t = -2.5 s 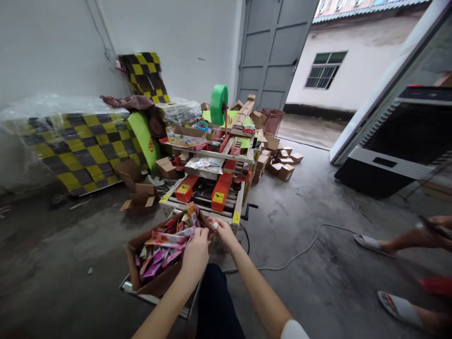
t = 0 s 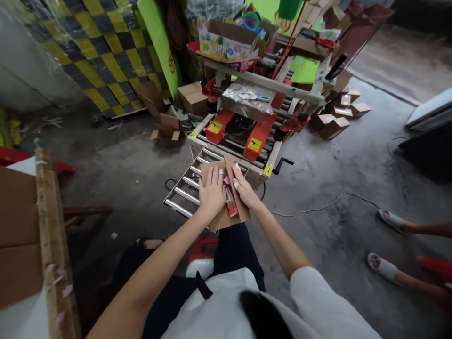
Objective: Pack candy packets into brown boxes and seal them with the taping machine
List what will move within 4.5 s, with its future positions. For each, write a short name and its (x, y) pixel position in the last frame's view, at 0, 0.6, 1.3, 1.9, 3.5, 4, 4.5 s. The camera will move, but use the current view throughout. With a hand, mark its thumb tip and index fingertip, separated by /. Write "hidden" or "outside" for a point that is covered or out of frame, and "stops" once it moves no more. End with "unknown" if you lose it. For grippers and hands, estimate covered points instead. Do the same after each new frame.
brown cardboard box of candy: (225, 193) (222, 192) (223, 196) (234, 152) hidden hidden hidden
brown cardboard box of candy: hidden hidden hidden outside (211, 186) (213, 187) (208, 184)
left hand: (223, 184)/(222, 172) (220, 181)/(218, 167) (226, 184)/(221, 171) (189, 191)/(191, 185) (248, 197)/(249, 191) (206, 192)/(207, 169) unknown
right hand: (232, 178)/(231, 166) (224, 182)/(226, 167) (227, 187)/(224, 171) (215, 168)/(223, 147) unknown

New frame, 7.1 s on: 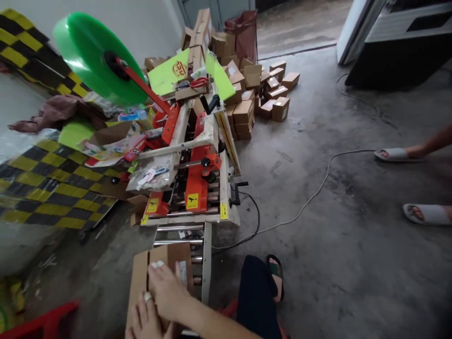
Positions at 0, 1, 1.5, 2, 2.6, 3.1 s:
brown cardboard box of candy: (161, 287) (186, 108) stops
left hand: (172, 304)/(150, 288) (179, 227)/(163, 229) (254, 198)/(250, 201) (261, 97)/(260, 110) (232, 76)/(235, 90) (206, 75)/(201, 80)
right hand: (152, 291)/(149, 265) (351, 295)/(346, 294) unknown

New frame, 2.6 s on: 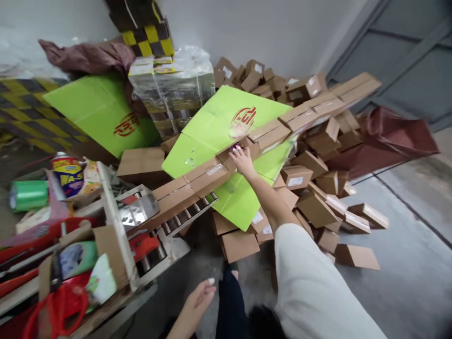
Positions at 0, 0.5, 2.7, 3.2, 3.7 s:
brown cardboard box of candy: (238, 153) (259, 134) (431, 200) hidden (352, 322)
left hand: (208, 294)/(210, 284) (223, 201)/(216, 193) (255, 168)/(242, 156) unknown
right hand: (237, 165)/(231, 154) (263, 146)/(260, 149) (446, 244)/(421, 245) (393, 269)/(397, 273) (328, 273)/(327, 274)

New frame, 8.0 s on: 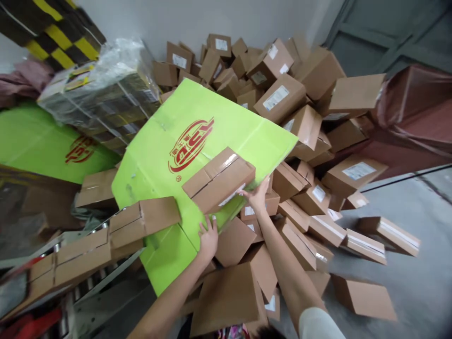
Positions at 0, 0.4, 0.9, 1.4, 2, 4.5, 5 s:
brown cardboard box of candy: (230, 311) (230, 311) (230, 311) (230, 311) (230, 311) outside outside
taped brown box with label: (220, 181) (224, 180) (275, 221) (289, 268) (254, 228) (160, 333) hidden
left hand: (210, 236)/(214, 218) (219, 216)/(202, 194) (242, 227)/(240, 216) (267, 242)/(256, 241) (221, 222)/(220, 195) outside outside
right hand: (237, 188)/(264, 171) (254, 175)/(249, 165) unknown

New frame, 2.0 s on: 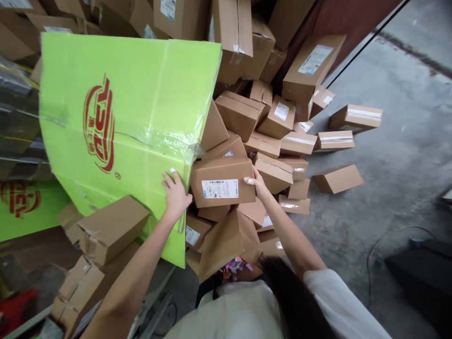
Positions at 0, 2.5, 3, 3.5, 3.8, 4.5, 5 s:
brown cardboard box of candy: (232, 252) outside outside outside outside outside outside
taped brown box with label: (223, 183) (178, 297) hidden hidden hidden hidden hidden
left hand: (190, 194)/(173, 171) (174, 333)/(198, 311) outside outside outside outside outside
right hand: (244, 177)/(245, 160) (208, 313)/(200, 287) outside outside outside outside outside

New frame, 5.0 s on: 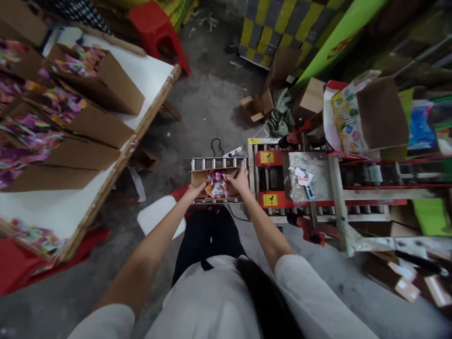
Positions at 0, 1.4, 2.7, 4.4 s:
brown cardboard box of candy: (99, 77) (99, 77) (99, 77) (215, 167)
left hand: (208, 183)/(193, 183) (216, 180)/(224, 176) (106, 188)/(112, 185) unknown
right hand: (228, 175)/(243, 164) (201, 181)/(219, 184) (176, 166)/(183, 157) (233, 199)/(237, 184)

